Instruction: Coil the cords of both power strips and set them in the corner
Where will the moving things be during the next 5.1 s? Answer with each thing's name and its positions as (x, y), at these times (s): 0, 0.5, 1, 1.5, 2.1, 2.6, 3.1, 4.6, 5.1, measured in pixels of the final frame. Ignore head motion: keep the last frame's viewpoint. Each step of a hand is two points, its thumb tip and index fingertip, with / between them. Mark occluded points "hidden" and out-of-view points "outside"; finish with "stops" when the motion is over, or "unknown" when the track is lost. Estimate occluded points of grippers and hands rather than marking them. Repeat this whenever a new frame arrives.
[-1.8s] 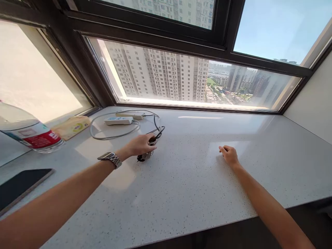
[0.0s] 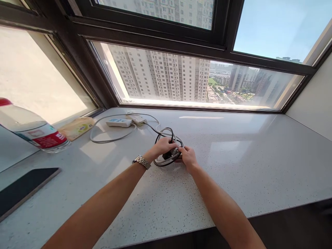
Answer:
cream-yellow power strip with black cord: (136, 120) (139, 120) (139, 120) (138, 121) (137, 121) (137, 120) (137, 120) (175, 144) (141, 121)
left hand: (178, 145)/(173, 147) (172, 121)/(170, 124) (179, 129)/(175, 133) (172, 134)/(172, 136) (160, 135)/(157, 136) (169, 145)/(166, 143) (162, 130)/(159, 135) (147, 105)/(151, 106) (87, 83)/(98, 93)
right hand: (178, 148)/(178, 149) (174, 154)/(175, 156) (171, 152)/(172, 154) (172, 152)/(173, 150) (215, 140)/(220, 143) (235, 145)/(236, 151) (243, 140)/(241, 146) (218, 168)/(225, 175) (249, 157)/(257, 164)

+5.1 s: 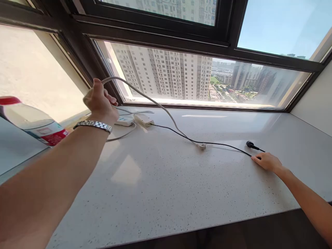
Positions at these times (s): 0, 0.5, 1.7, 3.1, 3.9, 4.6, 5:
cream-yellow power strip with black cord: (144, 120) (185, 135) (186, 136) (196, 144) (197, 144) (192, 142) (195, 142)
left hand: (91, 81)/(102, 92) (115, 119)/(114, 113) (150, 125)/(143, 125) (256, 246)/(244, 215) (280, 245)/(257, 243) (209, 139)/(217, 145) (155, 128)/(151, 131)
right hand: (252, 157)/(260, 164) (282, 155)/(286, 151) (240, 147)/(239, 148) (216, 196)/(224, 196) (213, 146)/(219, 148) (207, 147)/(210, 156) (237, 159)/(239, 164)

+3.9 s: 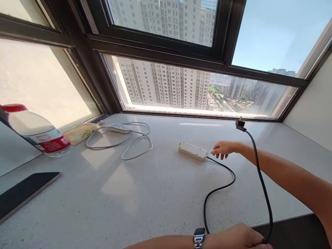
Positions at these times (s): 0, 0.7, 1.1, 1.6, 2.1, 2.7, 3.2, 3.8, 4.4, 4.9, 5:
cream-yellow power strip with black cord: (193, 151) (188, 149) (191, 150) (236, 156) (264, 148) (265, 149) (264, 150) (262, 151) (249, 158) (234, 170) (234, 170)
left hand: outside (204, 147)/(213, 152) (153, 135)/(149, 139) (135, 133)/(131, 134) (170, 146)/(167, 151) (184, 147)/(186, 148) (149, 140)/(151, 147) (211, 166)/(208, 172) (146, 135)/(144, 151) (219, 186)/(203, 185) (219, 184)/(203, 186)
right hand: (209, 154)/(215, 156) (203, 155)/(205, 163) (232, 167)/(234, 173) (259, 162)/(272, 166) (245, 167)/(244, 155) (188, 191)/(184, 175) (218, 159)/(227, 165) (220, 154)/(202, 152) (223, 169)/(229, 172) (221, 150)/(202, 161) (225, 151)/(201, 160)

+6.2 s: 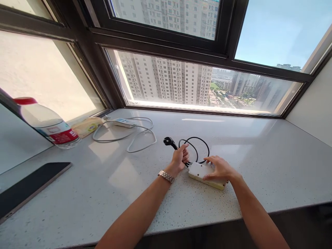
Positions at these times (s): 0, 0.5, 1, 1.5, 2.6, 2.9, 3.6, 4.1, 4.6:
cream-yellow power strip with black cord: (207, 175) (202, 178) (206, 168) (205, 168) (278, 155) (281, 158) stops
white power strip with grey cord: (124, 123) (124, 123) (124, 123) (124, 123) (123, 123) (123, 123) (132, 127) (130, 124) (134, 124)
left hand: (190, 142)/(180, 152) (186, 144)/(180, 149) (190, 148)/(186, 140) (194, 152)/(197, 148) (156, 143)/(152, 137) (161, 151)/(159, 146) (143, 127)/(135, 125) (149, 125)/(141, 123) (150, 119)/(149, 118)
right hand: (202, 180)/(202, 159) (199, 188)/(196, 168) (208, 176)/(203, 162) (194, 180)/(193, 153) (266, 148)/(275, 151) (261, 145)/(263, 144) (212, 153)/(210, 155) (210, 158)/(208, 161) (210, 151)/(208, 155)

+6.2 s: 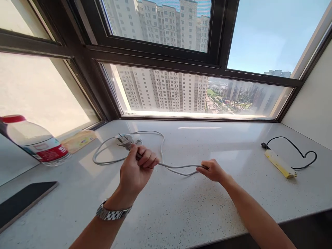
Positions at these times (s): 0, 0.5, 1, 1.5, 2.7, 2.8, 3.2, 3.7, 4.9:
white power strip with grey cord: (128, 139) (147, 149) (169, 155) (170, 155) (204, 166) (206, 165) (191, 176) (182, 169) (192, 159)
left hand: (139, 142)/(144, 158) (65, 144)/(73, 161) (201, 164)/(197, 175) (204, 163)/(200, 173) unknown
right hand: (194, 170)/(203, 174) (222, 161)/(233, 164) (204, 156)/(203, 164) (212, 164)/(193, 157) (209, 158)/(220, 164) (209, 153)/(216, 163) (198, 158)/(198, 167) (189, 186)/(190, 180) (201, 152)/(190, 151)

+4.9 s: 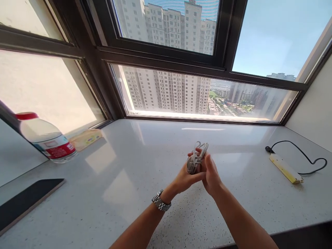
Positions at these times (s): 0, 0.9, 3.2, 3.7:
white power strip with grey cord: (198, 160) (251, 145) (250, 134) (250, 134)
left hand: (206, 174)/(203, 165) (195, 163)/(195, 167) (201, 174)/(200, 177) (202, 176)/(201, 180)
right hand: (207, 154)/(195, 152) (244, 140)/(248, 144) (259, 161)/(256, 146) (263, 155)/(264, 150)

